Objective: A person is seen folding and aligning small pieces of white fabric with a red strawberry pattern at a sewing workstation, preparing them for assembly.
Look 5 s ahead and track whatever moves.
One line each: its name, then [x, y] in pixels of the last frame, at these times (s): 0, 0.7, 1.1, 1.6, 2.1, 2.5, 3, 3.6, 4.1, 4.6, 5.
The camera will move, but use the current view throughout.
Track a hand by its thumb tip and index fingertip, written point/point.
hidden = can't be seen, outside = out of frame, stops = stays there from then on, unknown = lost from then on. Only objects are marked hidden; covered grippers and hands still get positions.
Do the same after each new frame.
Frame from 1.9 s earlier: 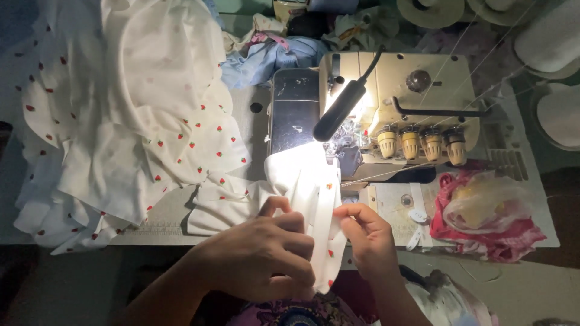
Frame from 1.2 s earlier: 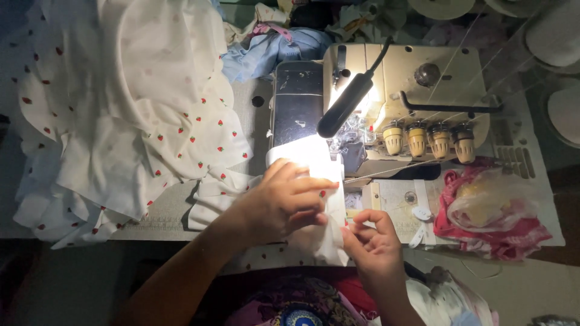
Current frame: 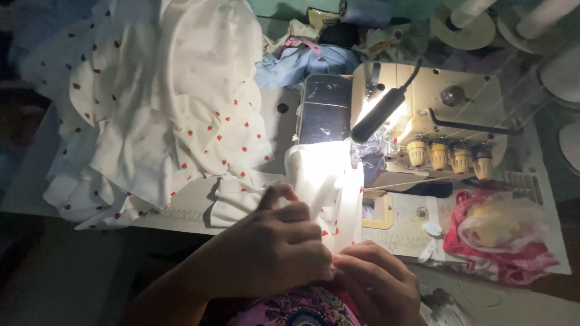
white strawberry-print garment: [313, 195] [315, 219] [320, 203] [321, 172] [323, 142] [303, 157] [304, 165] [283, 180] [293, 199] [313, 186] [321, 164]
left hand: [339, 268]/[314, 266] [268, 219]/[272, 205] [278, 198]/[281, 182] [281, 158]/[288, 142] [286, 133]/[293, 99] [249, 183]/[258, 168] [305, 104]/[298, 109] [231, 259]/[231, 265] [240, 253]/[236, 260] [324, 215]/[320, 206] [325, 177]/[317, 180]
right hand: [337, 275]/[333, 261] [347, 310]/[363, 298] [353, 286]/[366, 273] [348, 241]/[363, 235] [352, 187]/[359, 191] [373, 203]/[364, 188] [381, 187]/[370, 178] [308, 217]/[306, 212] [305, 270]/[312, 257] [356, 274]/[357, 277] [362, 235]/[360, 232]

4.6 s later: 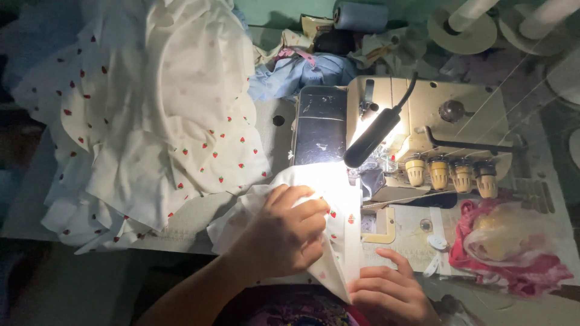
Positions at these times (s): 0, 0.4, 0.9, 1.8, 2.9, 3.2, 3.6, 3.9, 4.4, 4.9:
white strawberry-print garment: [308, 208] [315, 184] [315, 162] [309, 209] [298, 202] [301, 196] [298, 188] [304, 170] [301, 186] [299, 151]
left hand: [319, 239]/[315, 230] [320, 200]/[311, 203] [309, 148]/[306, 144] [326, 219]/[329, 216] [342, 287]/[313, 291] [332, 231]/[344, 223] [326, 212]/[325, 219] [324, 208]/[328, 212] [327, 221]/[331, 218] [312, 150]/[322, 148]
right hand: [355, 302]/[356, 304] [361, 257]/[359, 254] [355, 221]/[359, 218] [356, 315]/[348, 305] [387, 284]/[388, 276] [354, 251]/[349, 248] [357, 248]/[350, 244] [356, 219]/[348, 211] [360, 255]/[353, 252] [332, 223]/[327, 218]

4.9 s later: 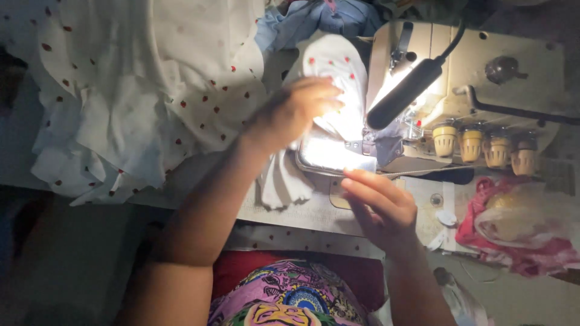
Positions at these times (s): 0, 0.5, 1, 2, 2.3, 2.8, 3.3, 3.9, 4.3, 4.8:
white strawberry-print garment: [313, 109] [298, 176] [281, 170] [186, 25] stops
strawberry-print fabric strip: hidden hidden hidden [312, 252] [321, 253] [307, 253] [340, 289] [340, 292] [331, 288] [338, 241]
left hand: [328, 107]/[339, 107] [313, 207]/[342, 207] [283, 273]/[301, 275] unknown
right hand: [345, 189]/[340, 184] [385, 184]/[394, 189] [383, 235]/[367, 224] [408, 269]/[405, 271] [390, 267]/[395, 272] [398, 284]/[400, 282] [364, 289]/[359, 278] [333, 305]/[338, 283] [353, 294]/[344, 284] [364, 242]/[367, 235]

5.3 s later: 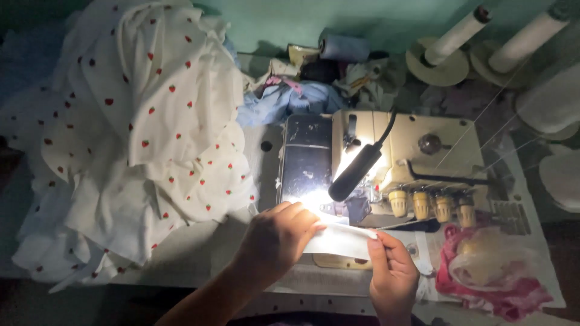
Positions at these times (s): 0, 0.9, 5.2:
strawberry-print fabric strip: [343, 241] [347, 216] hidden
left hand: [322, 227]/[308, 232] [322, 196]/[315, 205] [309, 293]/[313, 279]
right hand: [375, 242]/[372, 235] [378, 212]/[383, 211] unknown

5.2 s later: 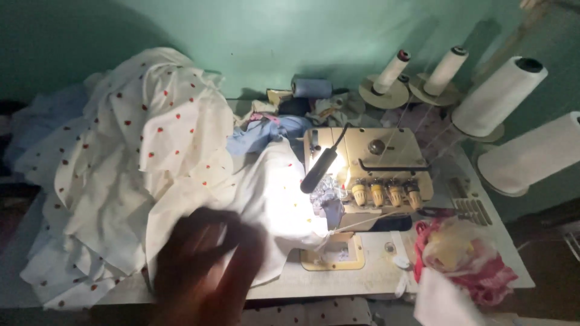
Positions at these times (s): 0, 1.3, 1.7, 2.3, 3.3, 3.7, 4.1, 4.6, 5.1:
strawberry-print fabric strip: hidden hidden hidden hidden hidden [329, 297] [319, 308] [316, 321] [320, 319]
white strawberry-print fabric panel: [267, 204] [267, 204] [267, 204] [267, 204] [238, 253] stops
left hand: [274, 209]/[273, 191] [155, 193]/[156, 195] unknown

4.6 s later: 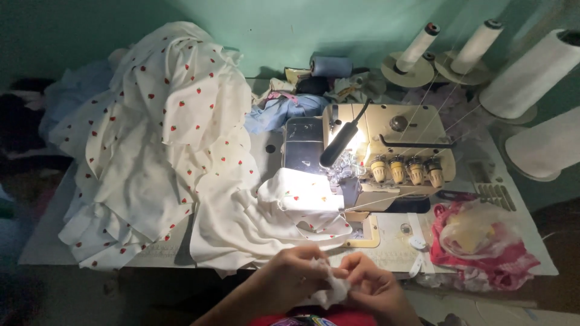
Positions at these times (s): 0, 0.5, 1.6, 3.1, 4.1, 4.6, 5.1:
strawberry-print fabric strip: [331, 285] [335, 285] [361, 245] [326, 209] [327, 211] [330, 230] [350, 239]
white strawberry-print fabric panel: [263, 219] [263, 219] [263, 219] [278, 193] [267, 170] [269, 170] [275, 200]
left hand: [332, 286]/[332, 284] [296, 286]/[300, 276] [343, 215]/[348, 212] [319, 154]/[326, 147] [308, 216]/[307, 200] [314, 251]/[319, 260] [264, 165]/[272, 159]
right hand: [345, 295]/[348, 289] [365, 301]/[365, 288] [390, 249]/[389, 244] [344, 215]/[353, 214] [333, 234]/[335, 229] [342, 281]/[334, 276] [364, 280]/[358, 272]

